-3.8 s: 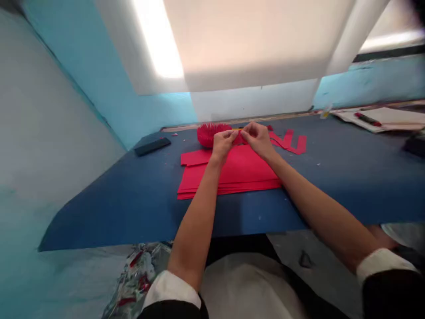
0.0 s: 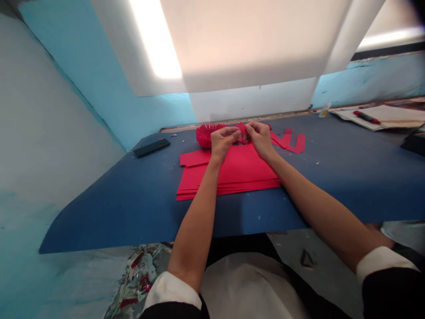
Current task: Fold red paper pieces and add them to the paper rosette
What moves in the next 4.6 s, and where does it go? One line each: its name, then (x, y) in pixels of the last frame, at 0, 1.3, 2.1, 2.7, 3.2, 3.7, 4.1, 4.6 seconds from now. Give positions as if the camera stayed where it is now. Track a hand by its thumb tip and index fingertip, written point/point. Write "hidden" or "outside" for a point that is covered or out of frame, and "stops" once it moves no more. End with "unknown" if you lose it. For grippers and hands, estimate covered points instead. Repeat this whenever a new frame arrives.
right hand: (241, 121)/(246, 134) (239, 127)/(239, 129) (234, 133)/(235, 136) (237, 134)/(236, 136) (235, 136)/(235, 138) (237, 133)/(238, 134) (237, 131)/(241, 134) (236, 129)/(241, 133)

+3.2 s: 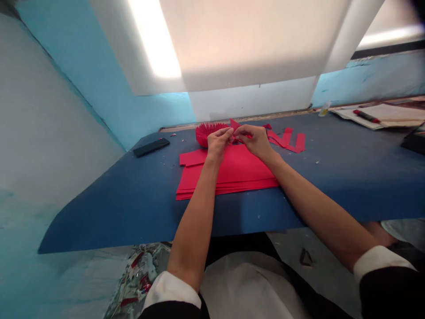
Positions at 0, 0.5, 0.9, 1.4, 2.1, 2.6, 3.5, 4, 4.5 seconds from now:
left hand: (236, 125)/(232, 130) (238, 126)/(233, 130) (240, 128)/(235, 131) (240, 127)/(231, 130) (240, 131)/(234, 129) stops
right hand: (234, 135)/(234, 137) (236, 132)/(237, 134) (236, 130)/(240, 134) (236, 128)/(240, 133) (240, 133)/(239, 133) (238, 132)/(240, 132) (236, 129)/(242, 130) (234, 129)/(241, 131) (234, 130)/(245, 127)

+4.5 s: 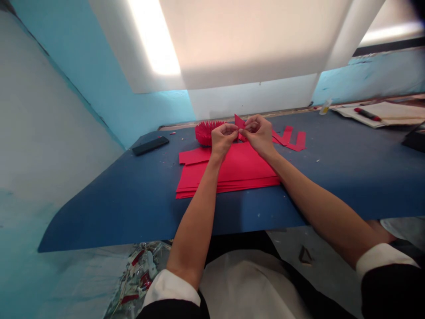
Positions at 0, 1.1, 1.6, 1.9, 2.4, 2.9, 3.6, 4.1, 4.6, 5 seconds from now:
small folded red paper piece: (239, 122) (240, 122) (242, 121) (241, 122) (235, 123) (235, 124) (240, 122) (240, 125) (240, 128) (237, 131)
left hand: (243, 128)/(237, 129) (243, 127)/(236, 127) (241, 131)/(233, 125) (241, 125)/(237, 126) (237, 125)/(232, 130) (235, 131)/(233, 133) (243, 124)/(237, 127) (242, 124)/(230, 126) (243, 128)/(231, 128) (235, 132)/(234, 135)
right hand: (234, 128)/(245, 125) (233, 127)/(245, 124) (236, 126)/(248, 123) (234, 125)/(247, 124) (232, 132)/(240, 128) (236, 133)/(236, 132) (237, 123)/(241, 127) (234, 126)/(242, 124) (234, 129)/(244, 120) (234, 130)/(239, 126)

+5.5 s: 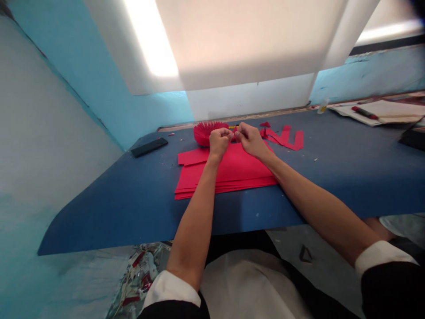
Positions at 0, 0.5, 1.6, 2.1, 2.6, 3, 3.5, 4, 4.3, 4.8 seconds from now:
small folded red paper piece: (234, 135) (238, 134) (238, 131) (241, 129) (233, 129) (233, 130) (236, 125) (235, 123) (234, 124) (235, 126)
left hand: (233, 135)/(233, 138) (240, 136)/(236, 137) (239, 125)/(233, 127) (245, 132)/(240, 132) (236, 120)/(231, 126) (234, 119)/(227, 125) (241, 124)/(235, 125) (239, 123)/(235, 126) (238, 121)/(234, 126) (238, 120)/(231, 125)
right hand: (234, 133)/(241, 137) (234, 126)/(244, 138) (234, 125)/(239, 127) (238, 119)/(241, 128) (234, 125)/(240, 137) (232, 130)/(234, 128) (233, 126)/(239, 126) (232, 125)/(240, 128) stops

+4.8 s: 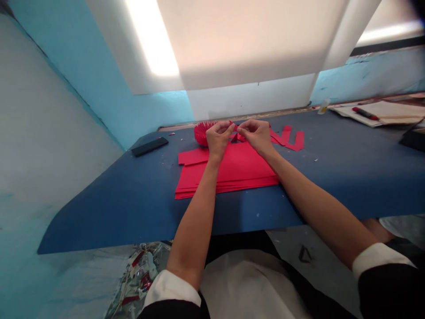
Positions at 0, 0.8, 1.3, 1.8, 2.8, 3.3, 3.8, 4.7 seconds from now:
small folded red paper piece: (234, 127) (235, 128) (236, 131) (237, 130) (235, 133) (236, 132) (238, 126) (263, 125)
left hand: (238, 120)/(231, 125) (237, 119)/(229, 126) (237, 117)/(231, 123) (236, 123)/(228, 127) (232, 132)/(233, 133) (232, 128)/(233, 131) (227, 132)/(232, 128) (203, 160)/(204, 153)
right hand: (232, 127)/(239, 131) (233, 127)/(244, 122) (232, 130)/(244, 122) (235, 123)/(243, 130) (238, 127)/(243, 131) (237, 126)/(244, 130) (241, 123)/(247, 125) (266, 126)/(261, 125)

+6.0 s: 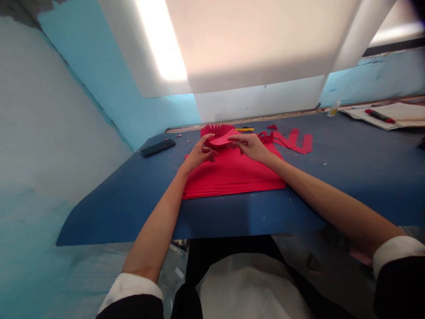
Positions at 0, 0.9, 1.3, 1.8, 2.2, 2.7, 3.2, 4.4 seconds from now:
rectangular red paper strip: (222, 139) (223, 144) (225, 144) (224, 146) (225, 147) (227, 148) (227, 147) (223, 146)
left hand: (219, 153)/(217, 138) (223, 150)/(223, 149) (222, 144)/(223, 138) (221, 145)/(223, 142) (222, 147)/(223, 145) (225, 151)/(225, 149) (224, 150)/(223, 150) (221, 143)/(218, 146)
right hand: (230, 142)/(227, 143) (226, 151)/(225, 149) (229, 146)/(232, 151) (228, 143)/(233, 150) (228, 142)/(241, 149) (234, 139)/(234, 140) (231, 138)/(235, 140) (228, 145)/(228, 142)

